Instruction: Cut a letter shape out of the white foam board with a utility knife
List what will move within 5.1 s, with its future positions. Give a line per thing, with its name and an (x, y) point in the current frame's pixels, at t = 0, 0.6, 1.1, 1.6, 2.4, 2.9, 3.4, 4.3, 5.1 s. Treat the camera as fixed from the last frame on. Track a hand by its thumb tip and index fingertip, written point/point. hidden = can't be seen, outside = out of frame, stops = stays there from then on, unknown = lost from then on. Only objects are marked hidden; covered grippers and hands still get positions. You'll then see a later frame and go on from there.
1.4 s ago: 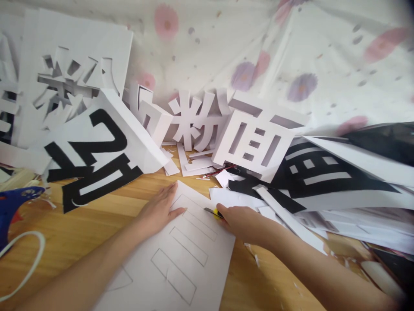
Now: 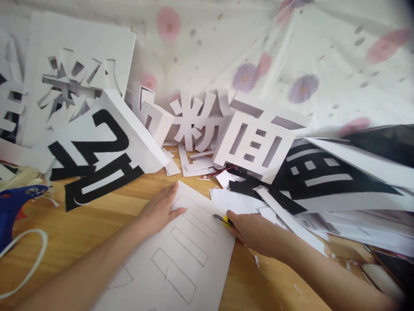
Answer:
yellow and black utility knife: (230, 223) (234, 225) (238, 228) (242, 230) (249, 237) (253, 240) (256, 243) (225, 209) (198, 199)
right hand: (233, 227)/(237, 231) (237, 229)/(241, 234) (239, 233)/(243, 234) (245, 236)/(247, 237) (255, 243)/(254, 244) (256, 246)/(258, 248) (259, 248)/(259, 249) (221, 213)/(226, 216) (195, 202)/(200, 203)

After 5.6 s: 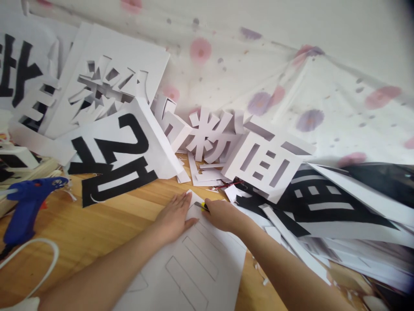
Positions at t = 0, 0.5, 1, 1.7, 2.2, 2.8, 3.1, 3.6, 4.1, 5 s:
yellow and black utility knife: (208, 208) (206, 207) (208, 210) (213, 213) (220, 220) (230, 229) (235, 234) (247, 243) (257, 253) (268, 266)
left hand: (198, 218)/(191, 195) (196, 216)/(192, 195) (192, 210)/(190, 194) stops
right hand: (206, 211)/(208, 211) (202, 214)/(206, 210) (204, 216)/(207, 210) (212, 219)/(213, 216) (219, 224)/(220, 222) (229, 232)/(230, 233) (235, 237)/(237, 239) (246, 246)/(249, 251) (258, 257)/(258, 259) (267, 270)/(267, 271)

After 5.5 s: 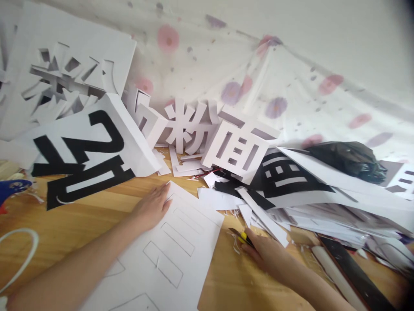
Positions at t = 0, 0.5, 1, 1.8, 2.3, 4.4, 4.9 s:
yellow and black utility knife: (249, 241) (253, 238) (287, 264) stops
white foam board with traced character outline: (157, 257) (156, 255) (159, 255) (169, 260) (157, 262) hidden (179, 239)
left hand: (170, 199)/(170, 185) (162, 196)/(162, 184) (161, 190)/(160, 184) (184, 202)/(175, 185) (191, 201)/(185, 171) unknown
right hand: (245, 243)/(245, 241) (250, 239)/(249, 227) (216, 214)/(216, 212) (219, 210)/(221, 211) (221, 224)/(220, 224) (250, 213)/(227, 197) (243, 212)/(233, 208)

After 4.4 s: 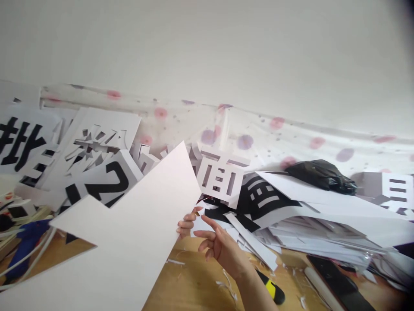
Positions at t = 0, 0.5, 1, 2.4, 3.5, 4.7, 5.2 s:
yellow and black utility knife: (267, 282) (267, 282) (239, 260) (174, 229) (181, 233) hidden (208, 254)
white foam board with traced character outline: hidden (167, 259) (159, 282) (155, 293) (155, 297) stops
right hand: (215, 227)/(203, 217) (219, 231)/(215, 230) (242, 267)/(246, 266) (183, 232)/(185, 237) (192, 239)/(193, 243) unknown

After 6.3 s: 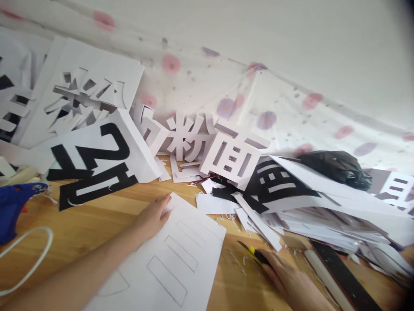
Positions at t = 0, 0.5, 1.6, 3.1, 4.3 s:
yellow and black utility knife: (261, 257) (245, 234) (233, 225) (254, 227) (262, 227)
white foam board with traced character outline: (160, 266) (161, 263) (160, 279) (155, 269) (160, 275)
left hand: (169, 209)/(171, 194) (160, 202)/(161, 190) (159, 250)/(156, 223) (211, 229)/(213, 191) (211, 229)/(215, 194)
right hand: (262, 262)/(254, 252) (241, 233)/(240, 226) (223, 222)/(227, 228) (244, 220)/(237, 215) (256, 225)/(246, 219)

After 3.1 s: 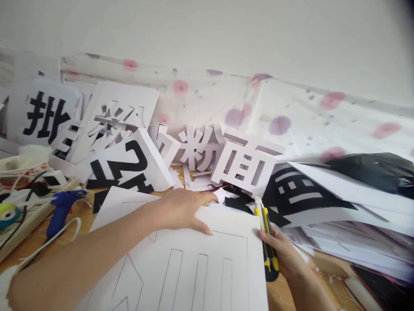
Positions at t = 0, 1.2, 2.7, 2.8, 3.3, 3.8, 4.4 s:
yellow and black utility knife: (267, 239) (276, 239) (248, 238) (244, 240) (195, 236) (194, 239) (194, 240)
white foam board with traced character outline: (165, 270) (169, 275) (158, 279) (159, 279) (162, 276) (162, 279) (161, 279)
left hand: (216, 234)/(220, 198) (215, 234)/(222, 201) (179, 220)/(178, 209) stops
right hand: (255, 230)/(250, 225) (268, 236)/(259, 230) (240, 238)/(242, 244) (237, 240)/(238, 247) (196, 238)/(200, 242) (193, 242)/(198, 246) (193, 242)/(198, 246)

